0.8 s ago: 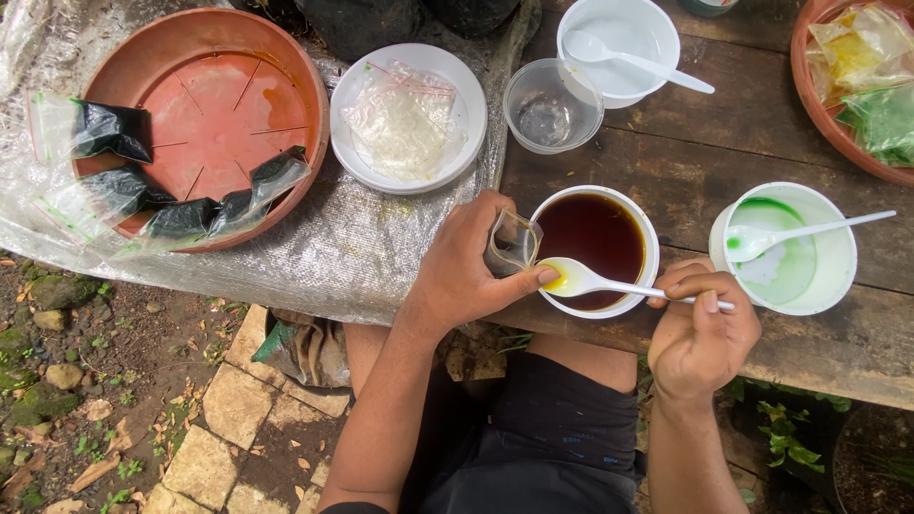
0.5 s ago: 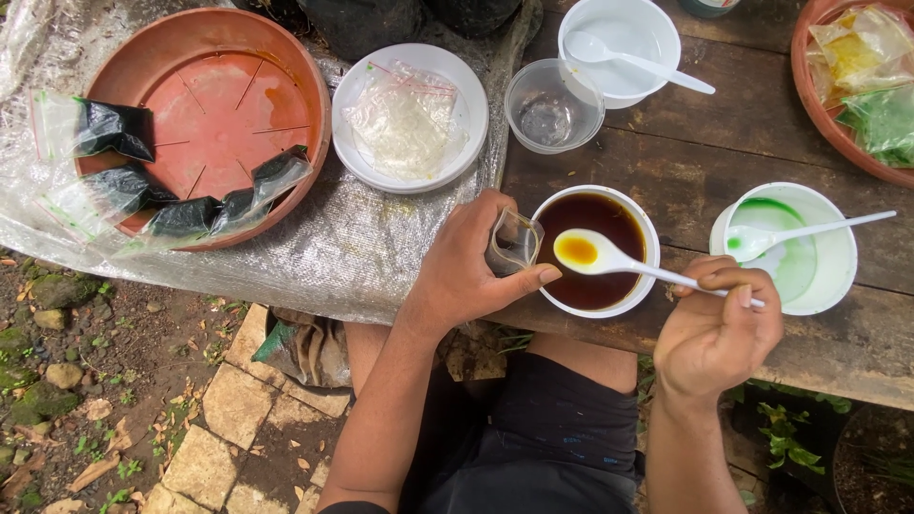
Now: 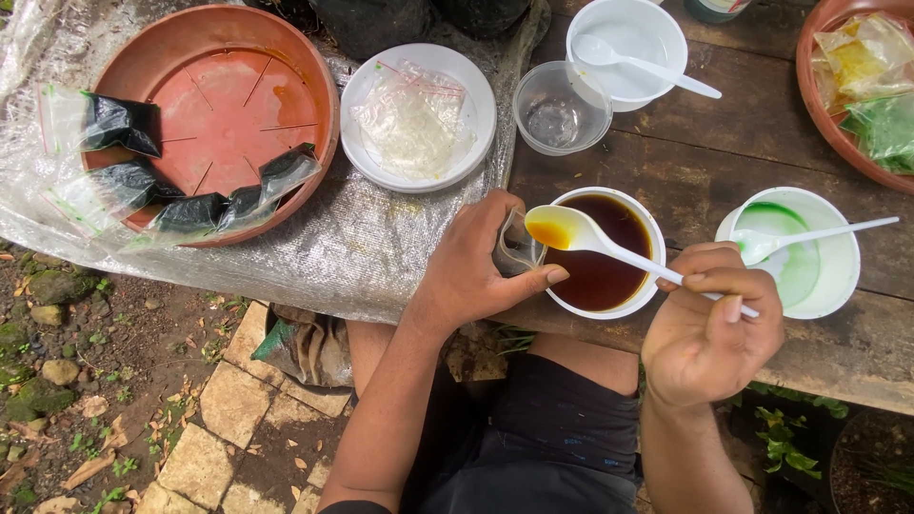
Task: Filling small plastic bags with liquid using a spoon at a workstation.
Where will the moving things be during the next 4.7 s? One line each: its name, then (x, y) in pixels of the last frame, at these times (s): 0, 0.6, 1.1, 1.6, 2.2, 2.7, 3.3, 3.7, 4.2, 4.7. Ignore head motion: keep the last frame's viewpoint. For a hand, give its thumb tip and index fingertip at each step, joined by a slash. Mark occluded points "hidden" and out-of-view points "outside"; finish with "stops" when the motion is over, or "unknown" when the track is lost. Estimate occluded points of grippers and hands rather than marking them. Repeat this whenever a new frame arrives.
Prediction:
white plastic spoon: (620, 253) (609, 262) (647, 254) (640, 242) (628, 258) (623, 274) (634, 289) (653, 254) (610, 258) (611, 260)
right hand: (731, 297)/(696, 287) (712, 313)/(672, 300) (737, 283)/(705, 279) (724, 278)/(693, 267) (718, 279)/(684, 274) (713, 284)/(676, 283) (740, 297)/(699, 300) (768, 288)/(726, 282) (720, 301)/(683, 291) (720, 306)/(681, 294)

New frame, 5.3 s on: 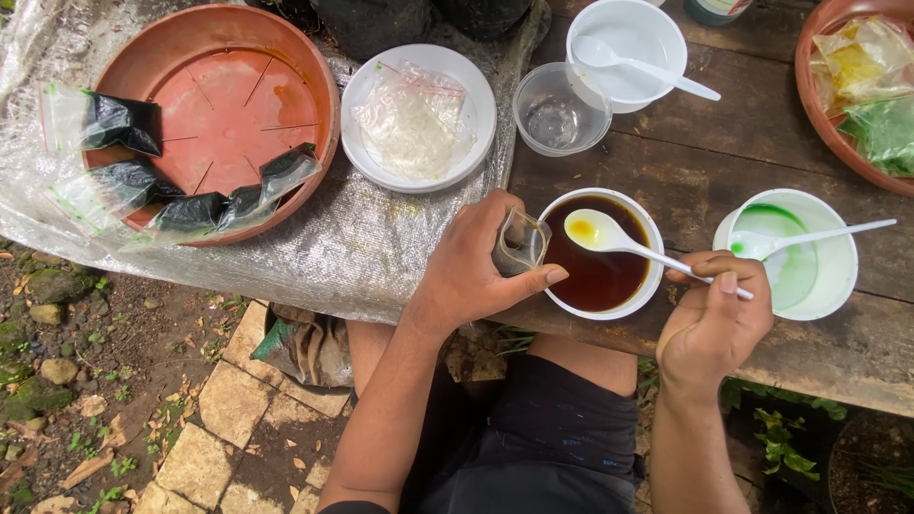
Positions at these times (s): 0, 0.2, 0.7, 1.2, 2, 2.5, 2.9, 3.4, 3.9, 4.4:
white plastic spoon: (643, 251) (643, 248) (628, 259) (626, 278) (649, 252) (605, 256) (599, 267) (652, 251) (643, 245) (633, 254)
right hand: (731, 272)/(705, 274) (723, 272)/(699, 269) (714, 274)/(685, 274) (709, 282)/(678, 284) (747, 281)/(715, 273) (711, 304)/(679, 290) (698, 320)/(667, 303) (745, 292)/(722, 278) (726, 276)/(699, 262) (720, 277)/(690, 267)

